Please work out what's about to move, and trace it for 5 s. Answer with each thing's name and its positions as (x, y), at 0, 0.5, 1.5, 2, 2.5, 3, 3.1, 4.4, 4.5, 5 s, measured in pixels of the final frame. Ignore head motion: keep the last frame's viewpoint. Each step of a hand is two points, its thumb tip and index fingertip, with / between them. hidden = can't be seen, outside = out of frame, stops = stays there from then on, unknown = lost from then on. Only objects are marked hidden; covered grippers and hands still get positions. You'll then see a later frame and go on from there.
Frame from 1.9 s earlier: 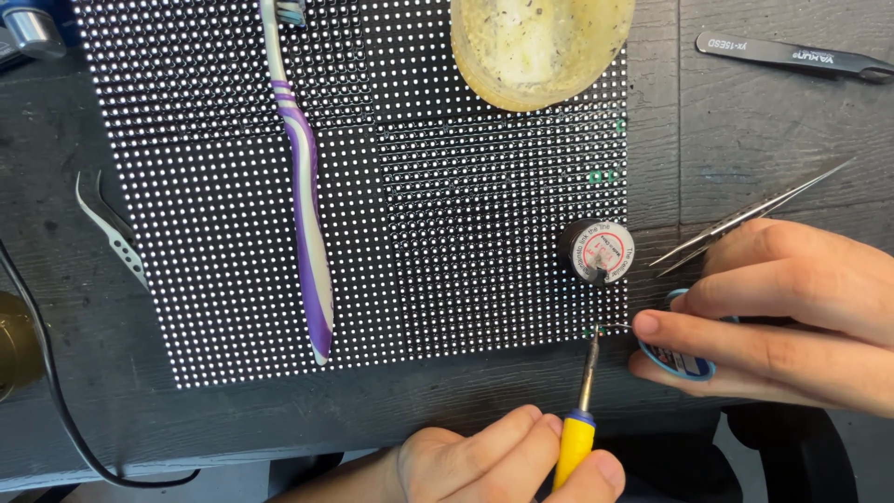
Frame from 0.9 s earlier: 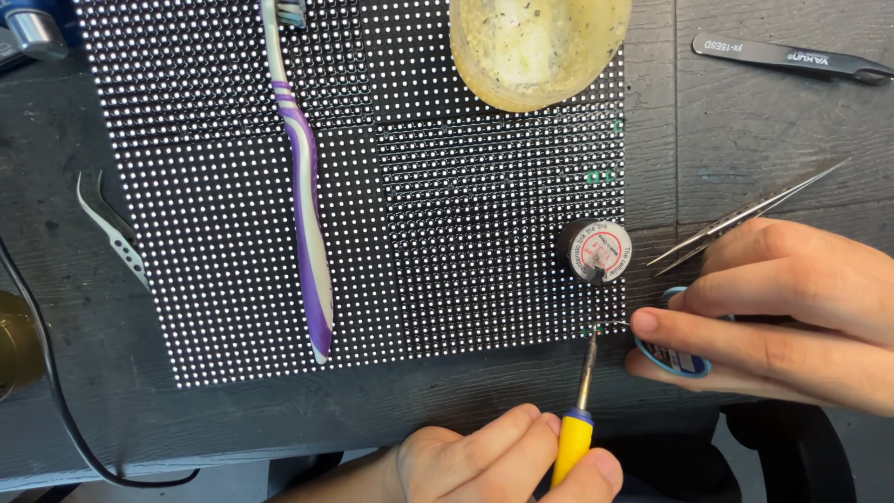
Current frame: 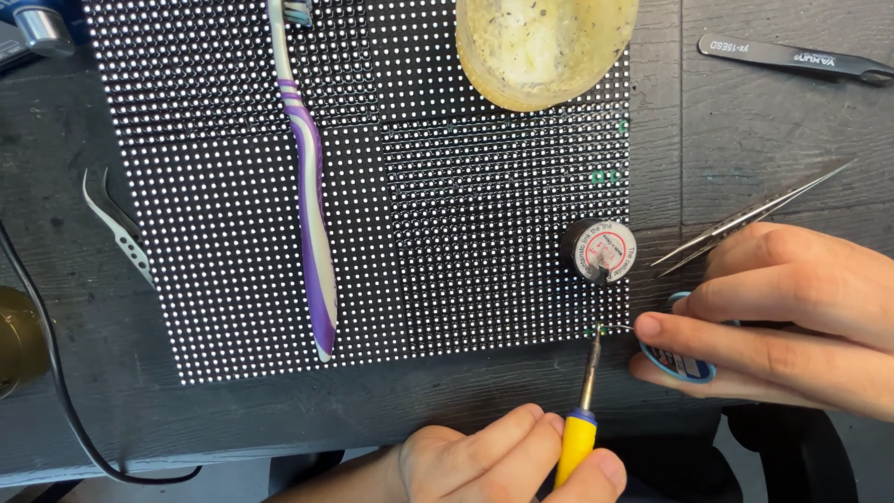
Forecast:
left hand: (597, 468)/(610, 452) (602, 464)/(615, 452) (598, 466)/(613, 455) (594, 469)/(611, 457) (591, 470)/(609, 456) (598, 466)/(613, 454) (598, 466)/(611, 450) (602, 478)/(610, 467) (596, 462)/(602, 472) (582, 455)/(596, 476)

